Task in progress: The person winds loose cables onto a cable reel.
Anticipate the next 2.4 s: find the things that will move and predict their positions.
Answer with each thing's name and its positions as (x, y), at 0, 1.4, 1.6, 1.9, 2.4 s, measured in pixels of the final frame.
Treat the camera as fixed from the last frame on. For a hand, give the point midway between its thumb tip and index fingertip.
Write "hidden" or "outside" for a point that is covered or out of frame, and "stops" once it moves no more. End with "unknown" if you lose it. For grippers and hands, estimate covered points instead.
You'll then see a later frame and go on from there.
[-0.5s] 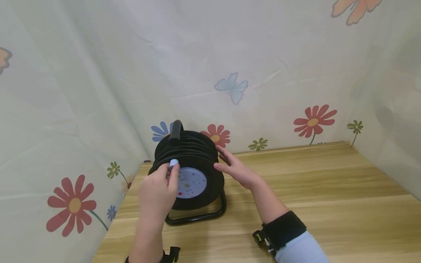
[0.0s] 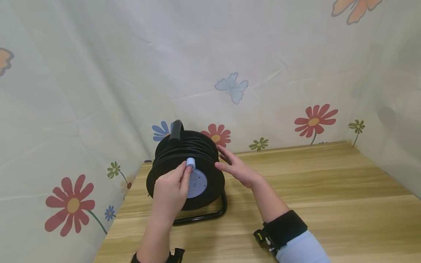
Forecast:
left hand: (194, 165) (222, 182) (223, 185) (223, 188) (221, 190)

